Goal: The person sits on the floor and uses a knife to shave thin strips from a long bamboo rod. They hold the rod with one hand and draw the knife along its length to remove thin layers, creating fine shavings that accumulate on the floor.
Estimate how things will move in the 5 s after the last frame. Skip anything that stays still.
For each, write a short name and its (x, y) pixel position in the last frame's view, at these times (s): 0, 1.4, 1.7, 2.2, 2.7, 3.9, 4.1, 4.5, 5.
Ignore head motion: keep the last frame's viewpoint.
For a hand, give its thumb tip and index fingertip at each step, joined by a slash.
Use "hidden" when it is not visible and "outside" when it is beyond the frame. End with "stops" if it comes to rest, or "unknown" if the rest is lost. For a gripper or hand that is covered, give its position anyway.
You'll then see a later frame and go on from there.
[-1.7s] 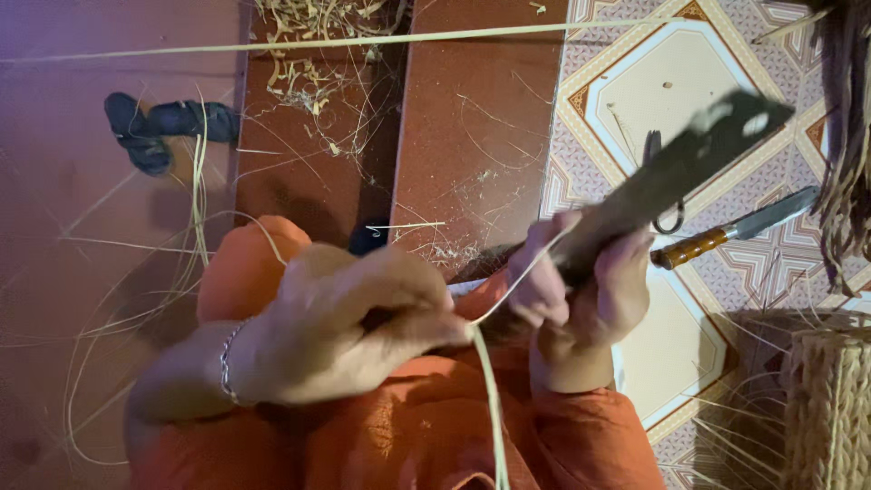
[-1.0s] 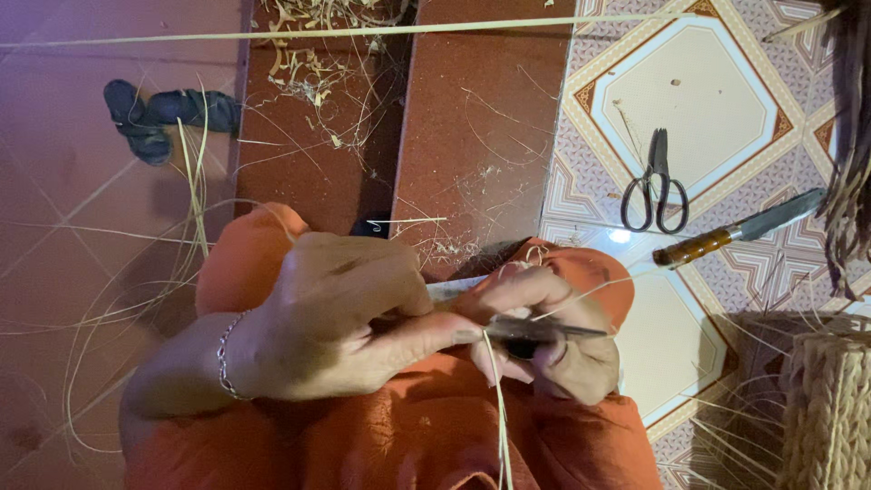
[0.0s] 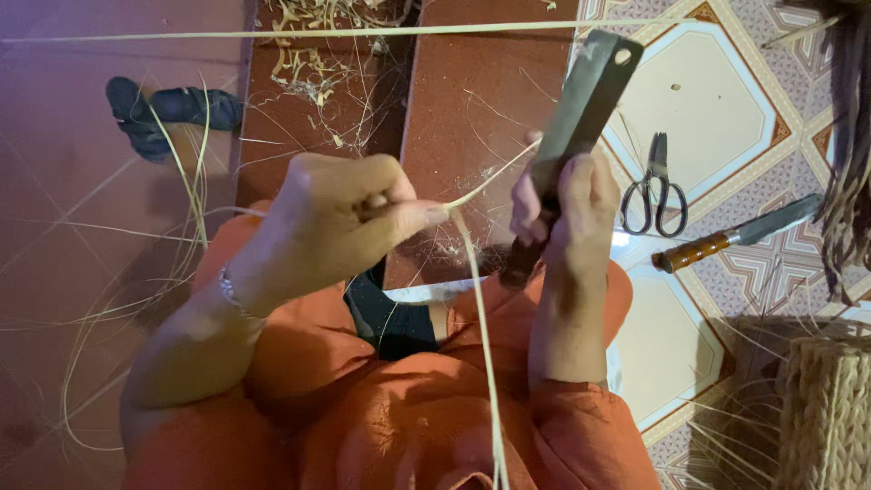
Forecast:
square-tipped knife with wooden handle: (561, 157) (513, 149) (525, 138) (486, 157) (482, 141) (488, 139) (478, 159) (471, 185) (465, 193)
long thin bamboo strip: (456, 206) (451, 154) (445, 134) (441, 138) (429, 135) (413, 101) (434, 121) (450, 152) (450, 163)
left hand: (440, 216)/(400, 226) (406, 157)/(392, 176) (403, 142)/(398, 147) (410, 141)/(403, 142) (412, 144)/(403, 147) (391, 112)/(383, 115) (417, 126)/(414, 126) (432, 155)/(418, 159) (435, 166)/(420, 172)
right hand: (581, 160)/(534, 148) (535, 136)/(494, 137) (550, 109)/(511, 107) (506, 146)/(464, 130) (494, 116)/(458, 116) (508, 102)/(468, 97) (497, 122)/(454, 123) (489, 156)/(454, 153) (483, 169)/(448, 165)

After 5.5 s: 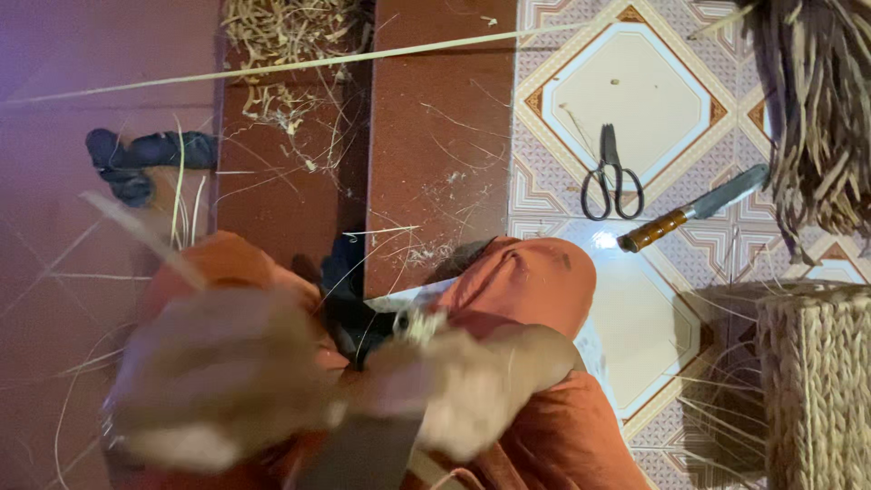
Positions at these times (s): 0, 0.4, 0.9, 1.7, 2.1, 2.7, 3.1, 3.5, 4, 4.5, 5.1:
square-tipped knife with wooden handle: (374, 442) (365, 463) (508, 214) (521, 150) (506, 197) (439, 223) (435, 224) (454, 199) (453, 175) (449, 167) (457, 163)
long thin bamboo strip: (333, 406) (300, 426) (415, 275) (396, 204) (405, 197) (408, 214) (406, 217) (408, 195) (400, 181) (393, 174) (387, 167)
left hand: (332, 353)/(320, 355) (296, 370)/(282, 361) (372, 250)/(363, 247) (376, 208)/(333, 223) (363, 193)/(336, 207) (392, 212)/(376, 215) (393, 218)/(377, 225) (386, 196)/(381, 199) (372, 183)/(377, 180) (375, 188)/(379, 185) (366, 184)/(373, 182)
right hand: (458, 385)/(399, 362) (508, 452)/(435, 426) (532, 236)/(480, 225) (545, 132)/(513, 130) (524, 200)/(464, 166) (456, 224)/(418, 218) (441, 228)/(417, 224) (463, 190)/(437, 190) (458, 154)/(431, 152) (453, 142)/(432, 143) (456, 123)/(439, 130)

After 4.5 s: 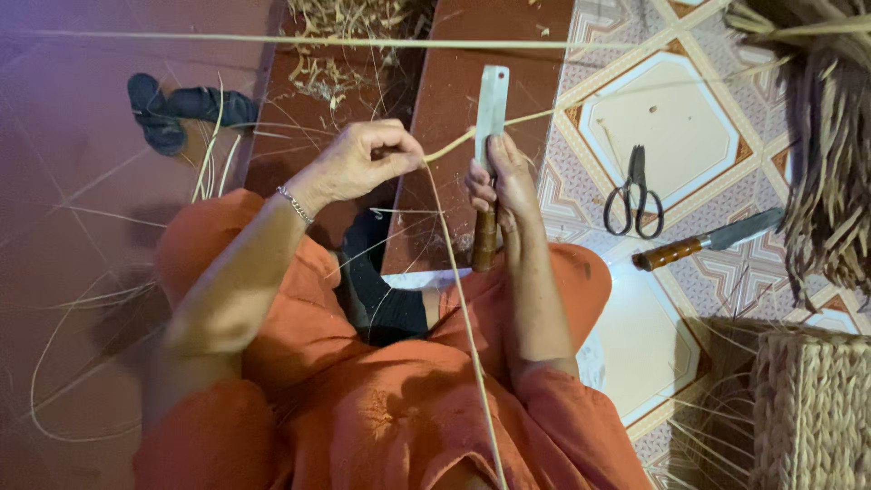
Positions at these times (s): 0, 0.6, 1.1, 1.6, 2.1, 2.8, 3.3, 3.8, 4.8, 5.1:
square-tipped knife with wooden handle: (486, 161) (493, 159) (517, 145) (480, 141) (454, 339) (534, 288) (547, 147) (530, 145) (516, 144) (546, 162)
long thin bamboo strip: (433, 157) (427, 151) (428, 111) (454, 118) (401, 365) (407, 282) (440, 221) (462, 197) (432, 184) (426, 152)
left hand: (415, 166)/(420, 164) (406, 162)/(412, 162) (390, 133)/(395, 130) (434, 125)/(428, 121) (417, 329)/(401, 310) (384, 235)/(376, 212) (424, 215)/(414, 206) (422, 172)/(422, 171) (416, 184)/(414, 184) (400, 156)/(399, 157)
right hand: (495, 137)/(474, 135) (499, 120)/(481, 125) (537, 118)/(507, 116) (498, 121)/(463, 116) (508, 304)/(467, 332) (562, 291)/(497, 329) (567, 150)/(519, 147) (552, 126)/(515, 121) (533, 112)/(503, 111) (566, 139)/(511, 109)

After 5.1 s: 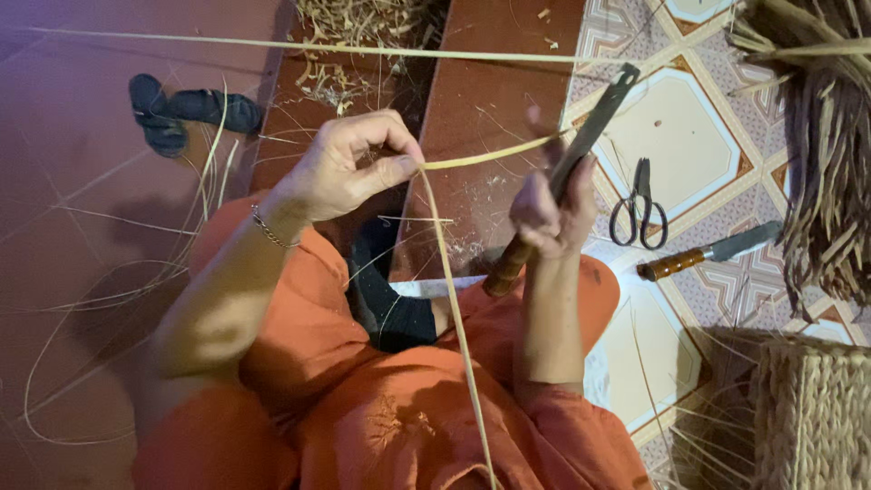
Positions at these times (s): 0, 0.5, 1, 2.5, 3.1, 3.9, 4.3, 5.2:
square-tipped knife with wooden handle: (561, 177) (486, 176) (466, 177) (497, 173) (510, 178) (507, 149) (504, 161) (679, 174)
long thin bamboo strip: (442, 165) (449, 173) (443, 180) (431, 129) (484, 155) (457, 110) (437, 95) (442, 98)
left hand: (417, 169)/(416, 170) (425, 173)/(426, 169) (434, 185)/(433, 183) (394, 152)/(400, 151) (463, 165)/(465, 158) (432, 122)/(429, 113) (379, 99)/(380, 105) (385, 109)/(390, 115)
right hand: (581, 156)/(527, 125) (504, 157)/(465, 158) (472, 155)/(445, 166) (523, 130)/(487, 118) (539, 157)/(497, 155) (534, 115)/(495, 110) (526, 136)/(485, 129) (734, 147)/(691, 120)

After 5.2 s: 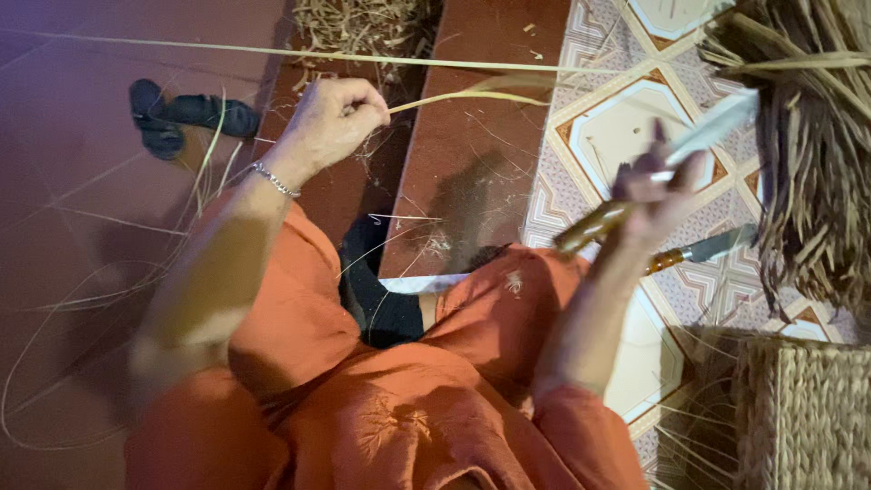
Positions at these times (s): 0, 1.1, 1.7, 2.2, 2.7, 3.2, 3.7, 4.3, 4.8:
square-tipped knife with wooden handle: (656, 174) (496, 170) (519, 158) (536, 159) (469, 167) (476, 171) (484, 178) (456, 198) (473, 206)
long thin bamboo strip: (433, 99) (440, 128) (430, 121) (412, 121) (448, 151) (433, 149) (444, 99) (434, 65) (468, 60)
left hand: (379, 108)/(383, 114) (392, 128)/(395, 120) (367, 131)/(367, 124) (321, 111)/(319, 114) (436, 161)/(436, 156) (417, 125)/(420, 127) (402, 100)/(403, 101) (399, 77)/(405, 70) (425, 80)/(439, 65)
right hand: (706, 149)/(665, 123) (519, 132)/(470, 120) (558, 139)/(524, 110) (573, 148)/(526, 131) (496, 159)/(458, 145) (502, 157)/(461, 147) (498, 169)/(484, 149) (451, 208)/(468, 159) (602, 198)/(625, 194)

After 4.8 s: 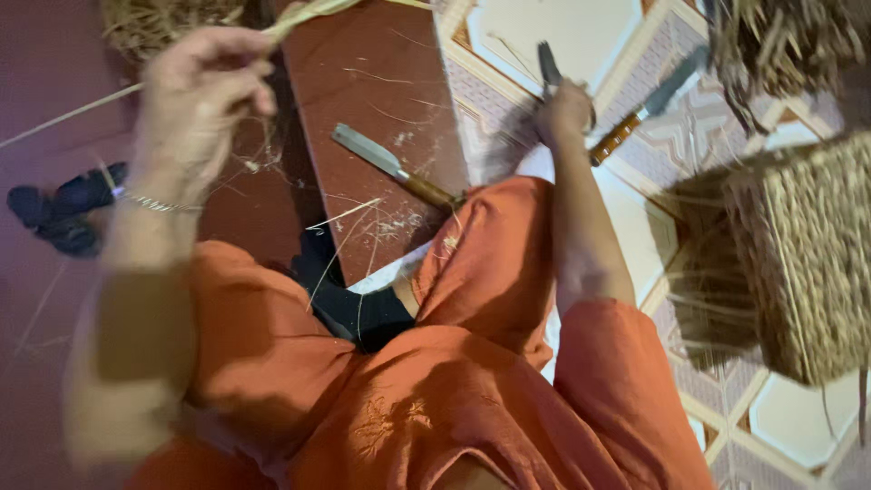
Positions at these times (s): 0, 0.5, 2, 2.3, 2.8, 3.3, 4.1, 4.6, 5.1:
square-tipped knife with wooden handle: (397, 171) (397, 171) (397, 171) (397, 171) (397, 171) (397, 171) (397, 171) (398, 159) (440, 126)
black scissors: (555, 84) (552, 88) (382, 108) (480, 76) (547, 115) stops
long thin bamboo strip: (297, 18) (339, 7) (380, 25) (344, 18) (295, 71) (309, 154) (366, 106) hidden hidden
left hand: (261, 66)/(266, 40) (308, 59)/(315, 38) (329, 62)/(291, 23) (312, 52)/(293, 22) (245, 89)/(245, 89) (236, 167)/(251, 164) (325, 134)/(305, 118) (243, 68)/(245, 88) (188, 45)/(188, 83)
right hand: (534, 88)/(556, 72) (536, 89)/(565, 74) (386, 144)/(393, 65) (482, 76)/(484, 41) (550, 121)/(555, 102) (436, 54)/(403, 65) (387, 76)/(380, 62) (391, 166)/(391, 130) (421, 133)/(438, 99)

